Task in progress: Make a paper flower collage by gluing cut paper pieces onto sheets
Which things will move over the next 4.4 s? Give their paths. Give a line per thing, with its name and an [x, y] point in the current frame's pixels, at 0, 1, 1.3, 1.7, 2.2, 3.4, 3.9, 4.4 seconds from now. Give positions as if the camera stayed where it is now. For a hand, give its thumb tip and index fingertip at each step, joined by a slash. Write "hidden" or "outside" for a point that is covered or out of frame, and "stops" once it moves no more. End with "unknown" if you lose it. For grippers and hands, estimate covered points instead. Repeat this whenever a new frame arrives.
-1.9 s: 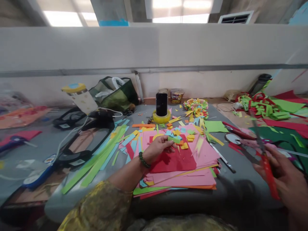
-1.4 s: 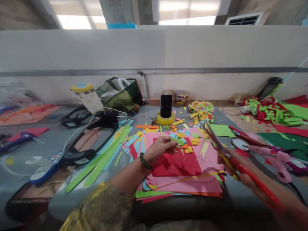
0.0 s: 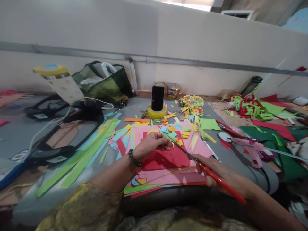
red and yellow handled scissors: [200, 164] [199, 164] [199, 164] [200, 165] hidden [228, 155] stops
left hand: [173, 140]/[168, 144] [176, 140]/[169, 144] [175, 139]/[168, 143] [175, 138]/[169, 143] [176, 138]/[169, 143] [173, 137]/[168, 141] [169, 134]/[165, 137] [166, 130]/[162, 134]

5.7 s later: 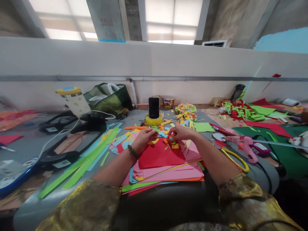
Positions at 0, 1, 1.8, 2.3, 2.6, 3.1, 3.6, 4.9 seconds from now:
short green paper strip: hidden hidden [160, 131] [157, 130] [158, 131] [164, 134] [165, 135] [150, 132]
green paper offcuts: [172, 139] [175, 140] [259, 216] hidden hidden hidden hidden hidden
left hand: [158, 130]/[157, 133] [160, 130]/[157, 133] [163, 131]/[158, 135] [161, 129]/[157, 134] [162, 130]/[157, 135] [166, 133]/[163, 137] [168, 137]/[167, 141] [154, 144]/[151, 138]
right hand: [173, 140]/[168, 138] [174, 138]/[172, 140] [249, 202]/[258, 217] [174, 153]/[168, 152] [170, 158]/[170, 161] [248, 210]/[253, 221] [167, 137]/[166, 137] [170, 129]/[168, 132]

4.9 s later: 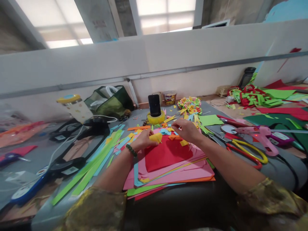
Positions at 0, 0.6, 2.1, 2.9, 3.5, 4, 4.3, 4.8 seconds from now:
pink hot glue gun: [261, 135] [261, 135] [258, 132] [200, 148] [198, 151] [196, 148] [196, 148] [196, 151]
yellow paper circle: [155, 138] [163, 136] [171, 151] stops
left hand: [158, 144]/[154, 137] [167, 144]/[164, 125] [182, 177]/[176, 168] stops
right hand: [173, 126]/[171, 129] [166, 138]/[161, 128] [250, 134]/[264, 146] [194, 154]/[217, 164] [193, 156]/[213, 165] [193, 155]/[208, 164] [192, 156]/[204, 163] [192, 158]/[205, 164]

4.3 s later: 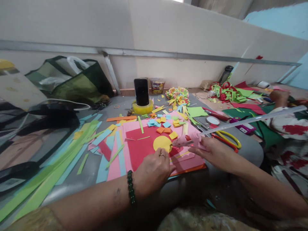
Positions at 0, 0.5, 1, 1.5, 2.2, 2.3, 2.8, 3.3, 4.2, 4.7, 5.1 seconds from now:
pink hot glue gun: [191, 140] [191, 143] [190, 141] [185, 136] [194, 132] [189, 133] [213, 123] [209, 120] [220, 119] stops
small folded yellow paper piece: [174, 135] [174, 135] [174, 135] [169, 147] [172, 140] [171, 141] [178, 125] [180, 120] [163, 120] [169, 123] [167, 124]
left hand: [174, 167]/[165, 160] [173, 167]/[165, 160] [173, 167]/[165, 161] [172, 167]/[165, 160] [171, 165]/[166, 162] [171, 165]/[165, 161] [171, 166]/[166, 161] [168, 130]/[168, 118] [163, 120]/[158, 119] [171, 124]/[164, 124] [168, 130]/[162, 132]
right hand: [187, 148]/[197, 153] [186, 150]/[199, 155] [186, 148]/[204, 154] [184, 144]/[192, 147] [190, 139]/[206, 147] [183, 139]/[198, 146] [204, 130]/[209, 138] [203, 125]/[206, 132] [213, 125]/[223, 129] [220, 125]/[222, 129] [168, 123]/[170, 120]

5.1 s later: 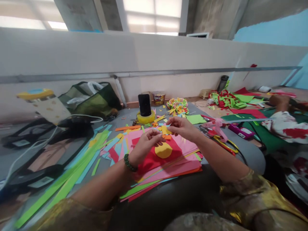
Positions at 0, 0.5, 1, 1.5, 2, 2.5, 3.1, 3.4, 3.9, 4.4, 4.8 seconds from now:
small folded yellow paper piece: [165, 130] [171, 147] [172, 149] [171, 150] [171, 151] [172, 152] [171, 152] [171, 153] [170, 150] [170, 150] [172, 153]
left hand: [165, 135]/[160, 138] [162, 155]/[163, 162] stops
right hand: [165, 129]/[166, 127] [170, 146]/[172, 144] [174, 149]/[173, 149] [174, 149]/[173, 150] [172, 148]/[172, 149] [173, 150]/[174, 153] [173, 155]/[172, 153] [174, 155]/[173, 155] [173, 157]/[169, 160] [171, 154]/[171, 161] [177, 150]/[169, 157]

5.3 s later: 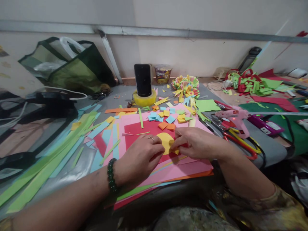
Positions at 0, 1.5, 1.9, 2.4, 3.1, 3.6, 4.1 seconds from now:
pink hot glue gun: [237, 118] [237, 118] [237, 118] [264, 115] [192, 145] [189, 141] [189, 140]
small folded yellow paper piece: [175, 150] [169, 154] stops
left hand: [162, 151]/[161, 160] [151, 156]/[150, 163] [154, 159]/[152, 165] stops
right hand: [178, 148]/[171, 154] [253, 134]/[258, 135] [229, 127]/[235, 128] [246, 118]/[253, 123] [188, 156]/[216, 163] [185, 152]/[211, 155] [182, 148]/[206, 152]

